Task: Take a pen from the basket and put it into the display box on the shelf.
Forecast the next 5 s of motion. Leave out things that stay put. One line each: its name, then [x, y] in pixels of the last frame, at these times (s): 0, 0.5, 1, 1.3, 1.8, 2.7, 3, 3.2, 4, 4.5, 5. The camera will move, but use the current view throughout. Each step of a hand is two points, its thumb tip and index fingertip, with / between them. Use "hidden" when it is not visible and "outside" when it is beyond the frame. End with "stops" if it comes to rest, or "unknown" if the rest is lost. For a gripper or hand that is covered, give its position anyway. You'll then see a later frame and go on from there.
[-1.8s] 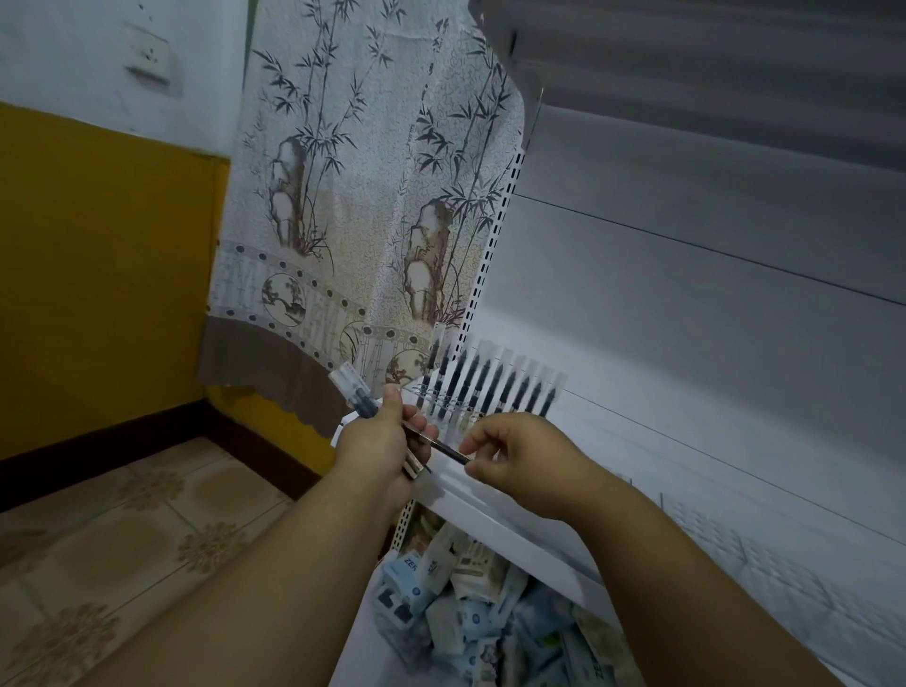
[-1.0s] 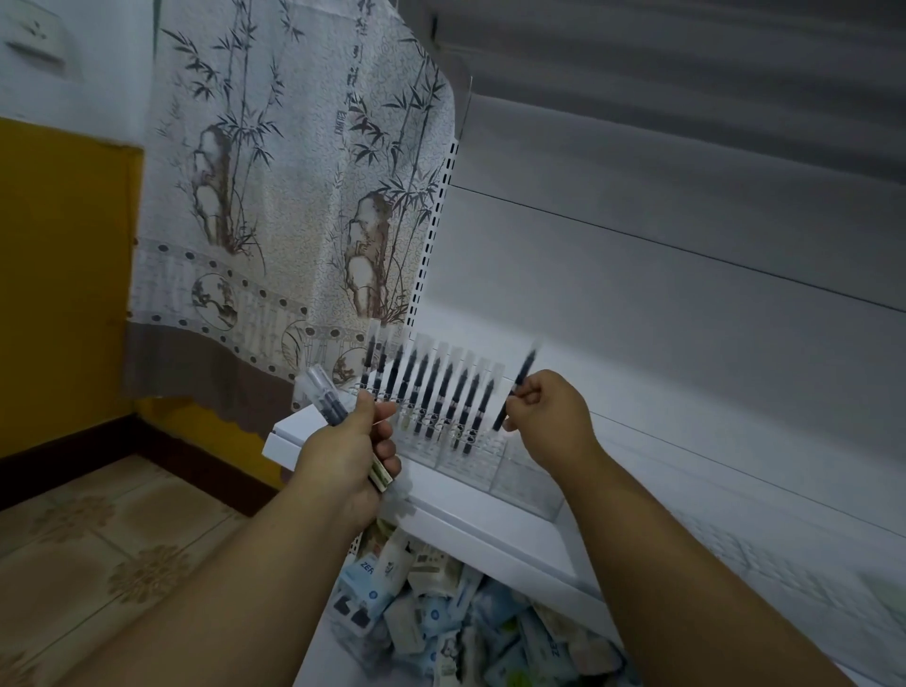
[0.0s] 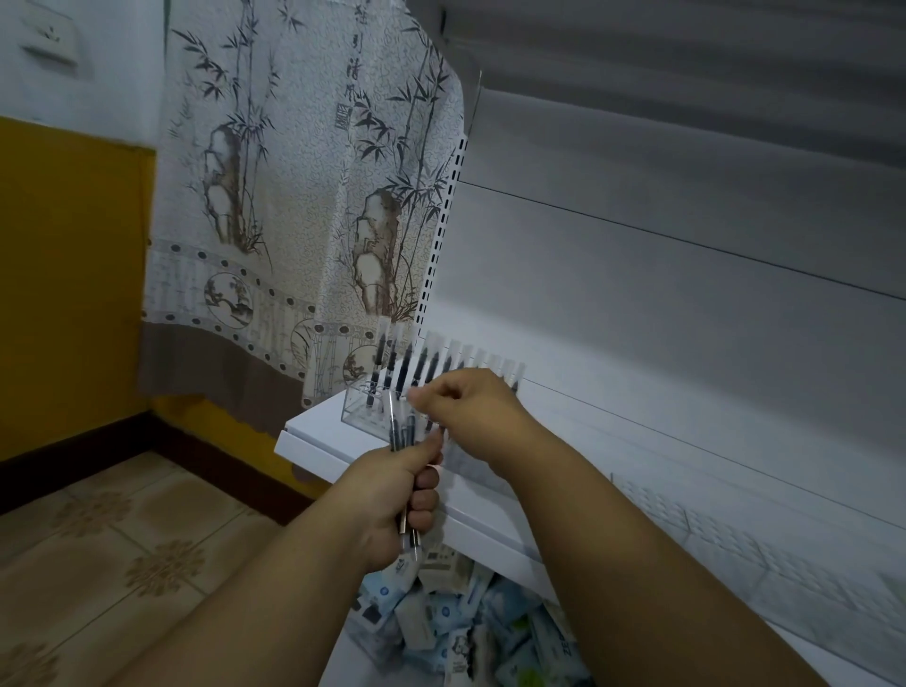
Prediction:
small bunch of black pens: [405, 470] [405, 466] [409, 472] [418, 471] [441, 471] hidden hidden hidden hidden hidden hidden
black pen with clear cap: [412, 446] [534, 382] [518, 414] stops
black pen with clear cap: hidden hidden hidden hidden [464, 466] [548, 400] [534, 420] stops
black pen with clear cap: hidden hidden hidden hidden hidden [456, 449] [451, 459] [480, 443] [574, 402] [556, 424] hidden
left hand: [443, 434]/[436, 460] [427, 415]/[435, 456] [432, 423]/[439, 462] [433, 412]/[455, 458] [471, 429]/[478, 460] [477, 423]/[491, 447] [477, 435]/[488, 457] [499, 441]/[510, 457] [477, 488]/[499, 449] [486, 475]/[511, 429] [400, 469]/[414, 428]
right hand: [409, 393]/[421, 413] [571, 327]/[564, 340] [534, 376]/[535, 400] [517, 367]/[528, 379] [497, 393]/[498, 401] [565, 354]/[570, 367] [544, 380]/[569, 405] [512, 388]/[515, 404] [594, 361]/[587, 377] [558, 394]/[558, 414] [484, 422]/[491, 433]

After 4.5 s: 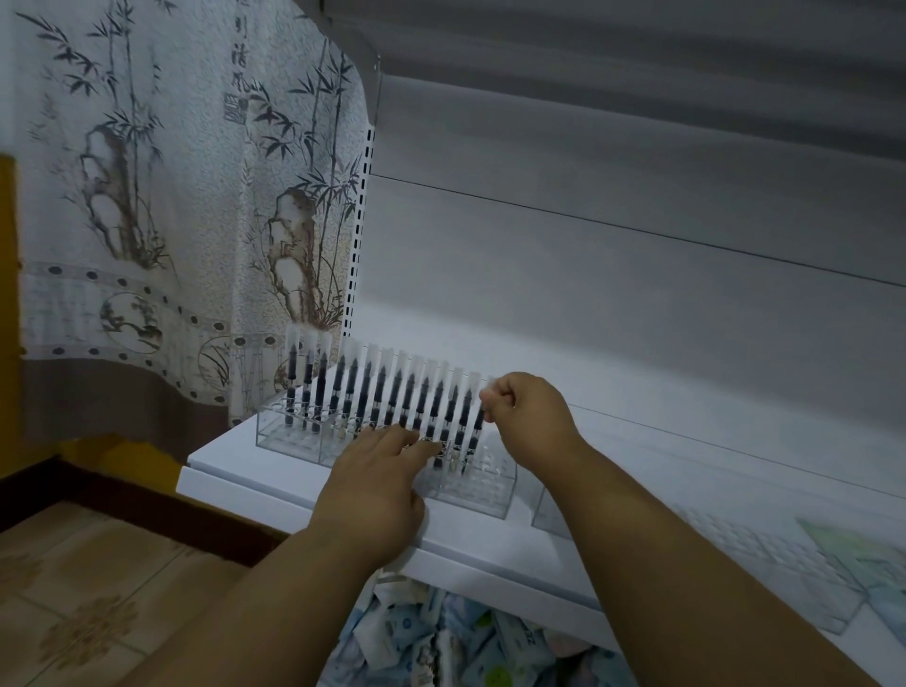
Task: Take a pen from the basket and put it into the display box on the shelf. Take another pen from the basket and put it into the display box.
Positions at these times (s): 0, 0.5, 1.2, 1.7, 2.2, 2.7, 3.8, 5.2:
large bunch of black pens: hidden hidden hidden hidden outside outside outside [409, 491]
black pen with clear cap: hidden hidden hidden hidden hidden hidden outside [492, 428]
left hand: [416, 484]/[440, 430] [313, 493]/[328, 446] outside outside outside outside outside [445, 466]/[441, 469]
right hand: [485, 389]/[486, 410] [397, 430]/[408, 441] outside outside outside outside outside [492, 434]/[507, 450]

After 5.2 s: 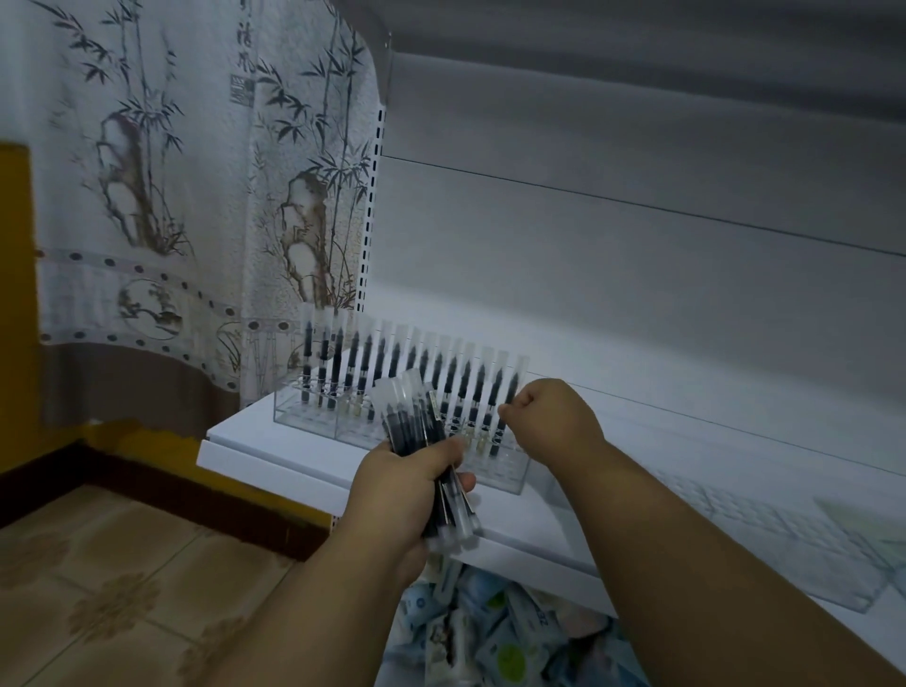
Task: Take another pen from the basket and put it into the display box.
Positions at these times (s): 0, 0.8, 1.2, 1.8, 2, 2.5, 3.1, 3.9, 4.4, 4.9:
large bunch of black pens: [426, 462] [464, 480] [460, 465] [445, 481] [446, 478] [442, 478] [228, 500] [204, 466] [202, 466] [225, 460]
black pen with clear cap: hidden [505, 458] [507, 436] [539, 385] [529, 403] [523, 407] [516, 403] stops
black pen with clear cap: hidden hidden hidden hidden hidden hidden [228, 476] [256, 334] [246, 355] [230, 342]
left hand: [462, 438]/[457, 441] [508, 456]/[506, 463] [498, 442]/[499, 451] [479, 464]/[486, 471] [482, 462]/[487, 466] [475, 460]/[479, 462] [274, 471]/[288, 472] [246, 435]/[255, 436] [243, 436]/[251, 441] [262, 435]/[278, 430]
right hand: [507, 411]/[523, 426] [510, 409]/[525, 397] [521, 424]/[511, 404] [530, 398]/[541, 409] [517, 423]/[541, 435] [522, 387]/[540, 409] [300, 395]/[306, 426] [310, 301]/[315, 310] [301, 337]/[313, 341] [247, 392]/[247, 391]

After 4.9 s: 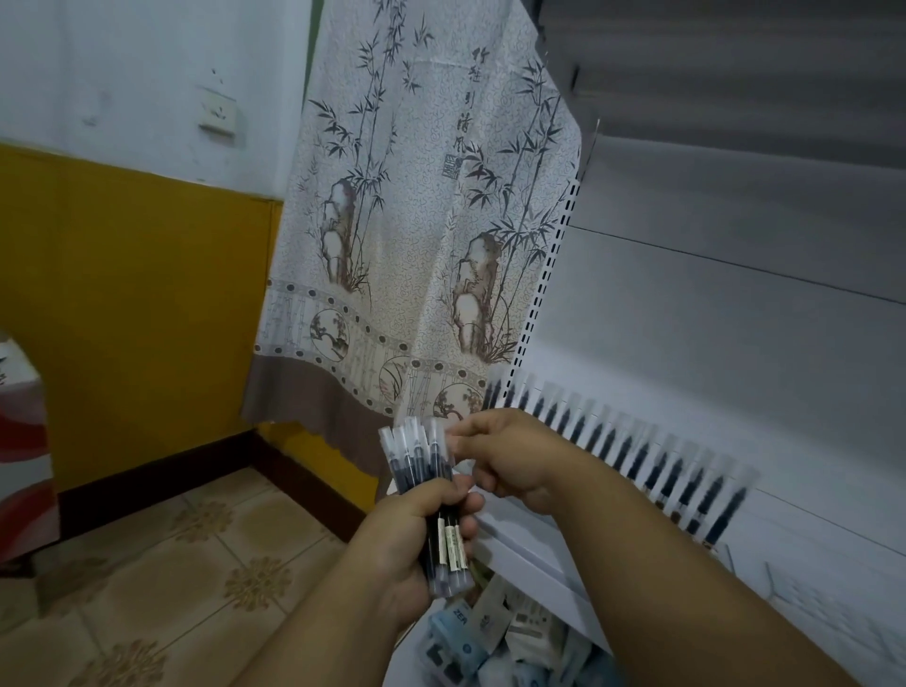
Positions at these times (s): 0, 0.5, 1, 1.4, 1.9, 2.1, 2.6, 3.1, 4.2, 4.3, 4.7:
large bunch of black pens: [432, 507] [426, 510] [422, 513] [427, 517] [440, 514] [444, 519] [448, 522] [441, 521] [458, 520] [450, 521] [451, 512]
black pen with clear cap: [452, 489] [522, 401] [507, 395] [495, 420] hidden hidden hidden [497, 427] stops
black pen with clear cap: hidden hidden hidden hidden [456, 504] [461, 511] [472, 512] [529, 412] hidden hidden hidden
black pen with clear cap: hidden hidden hidden hidden hidden hidden hidden hidden [483, 509] [515, 434] [536, 411]
left hand: [466, 491]/[477, 488] [463, 493]/[477, 510] [458, 489]/[461, 500] [461, 486]/[464, 503] [478, 482]/[479, 494] [483, 483]/[487, 502] [481, 480]/[489, 504] [477, 497]/[478, 510] [496, 486]/[499, 503] [491, 486]/[495, 503] [490, 480]/[490, 496]
right hand: [450, 444]/[447, 442] [551, 360]/[554, 349] [535, 350]/[536, 341] [515, 376]/[512, 368] [449, 440]/[448, 431] [453, 460]/[456, 446] [471, 452]/[481, 434] [547, 361]/[564, 334] [505, 426]/[500, 415] [555, 382]/[551, 373] [562, 356]/[558, 349]

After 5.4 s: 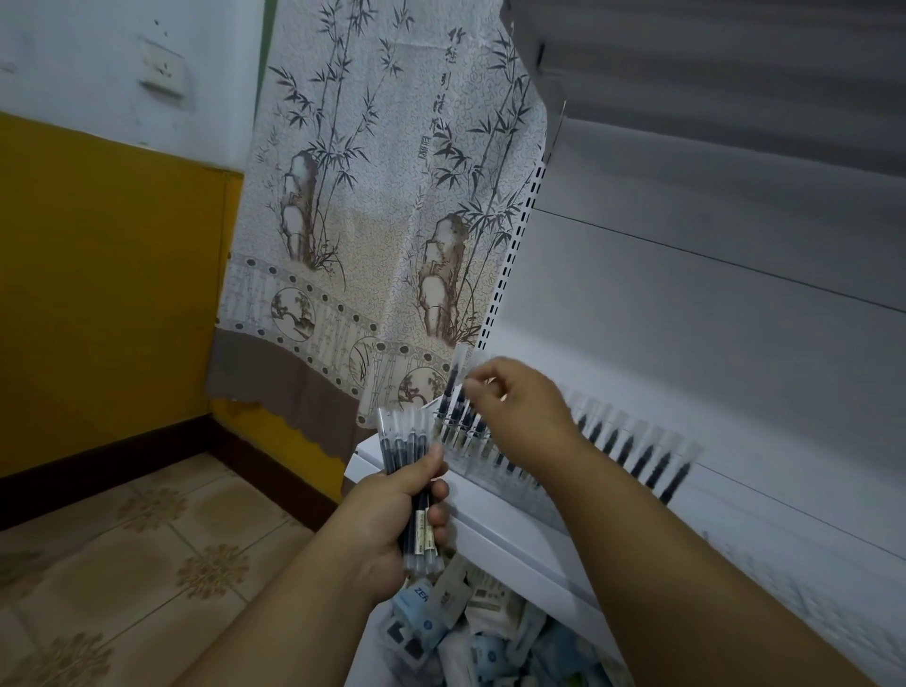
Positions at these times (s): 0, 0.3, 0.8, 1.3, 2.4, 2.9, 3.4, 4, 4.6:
large bunch of black pens: [413, 490] [438, 494] [425, 494] [422, 491] [432, 486] [444, 488] [432, 493] [439, 496] [452, 501]
black pen with clear cap: hidden [454, 485] [542, 381] [513, 391] hidden hidden hidden hidden hidden
black pen with clear cap: hidden hidden hidden hidden [553, 387] [529, 399] [532, 398] [528, 398] hidden
left hand: [451, 448]/[452, 469] [478, 451]/[476, 478] [461, 452]/[463, 475] [460, 462]/[451, 478] [474, 453]/[475, 464] [475, 438]/[474, 466] [472, 453]/[460, 477] [472, 449]/[467, 477] [488, 451]/[483, 485]
right hand: [467, 384]/[465, 382] [453, 430]/[451, 415] [577, 344]/[582, 327] [534, 347]/[536, 328] [588, 350]/[598, 330] [546, 355]/[547, 347] [554, 348]/[552, 342] [550, 348]/[551, 341] [472, 417]/[470, 413]

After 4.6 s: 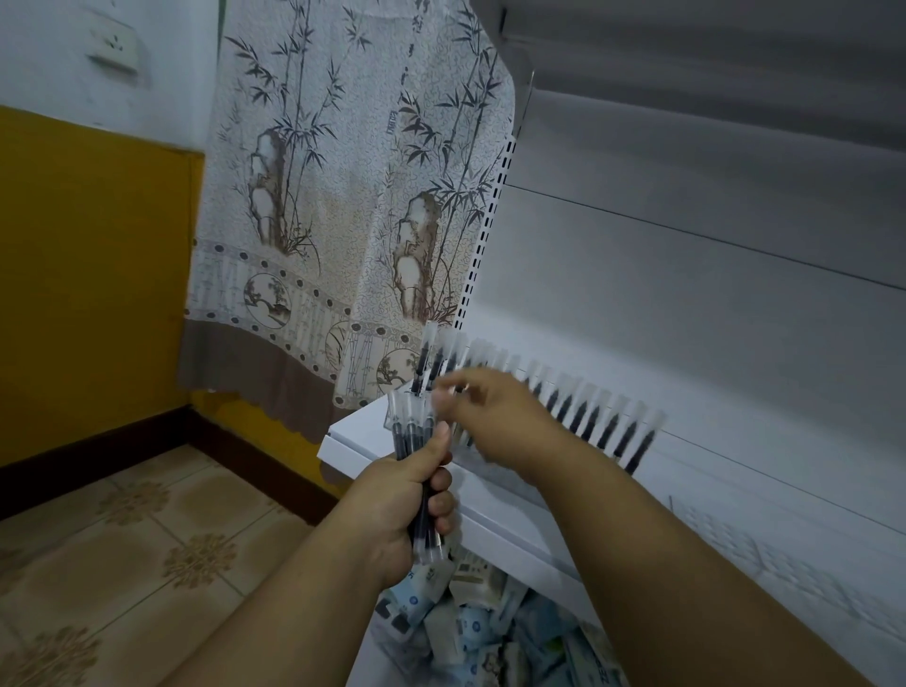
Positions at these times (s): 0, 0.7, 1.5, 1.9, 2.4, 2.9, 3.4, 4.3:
large bunch of black pens: [419, 476] [416, 478] [417, 475] [436, 485] [421, 487] [414, 488] [415, 492] [441, 486]
black pen with clear cap: [432, 467] [518, 382] [494, 390] [489, 397] [489, 397] [503, 390] [497, 401] hidden
left hand: [454, 426]/[451, 459] [443, 422]/[448, 459] [445, 424]/[447, 457] [477, 435]/[464, 463] [463, 440]/[449, 469] [453, 441]/[443, 468] [454, 444]/[441, 470] [483, 433]/[473, 463]
right hand: [439, 393]/[438, 389] [535, 335]/[538, 321] [501, 350]/[503, 333] [509, 370]/[497, 362] [469, 369]/[474, 326] [513, 346]/[516, 333] [515, 351]/[514, 351] [459, 398]/[457, 406]

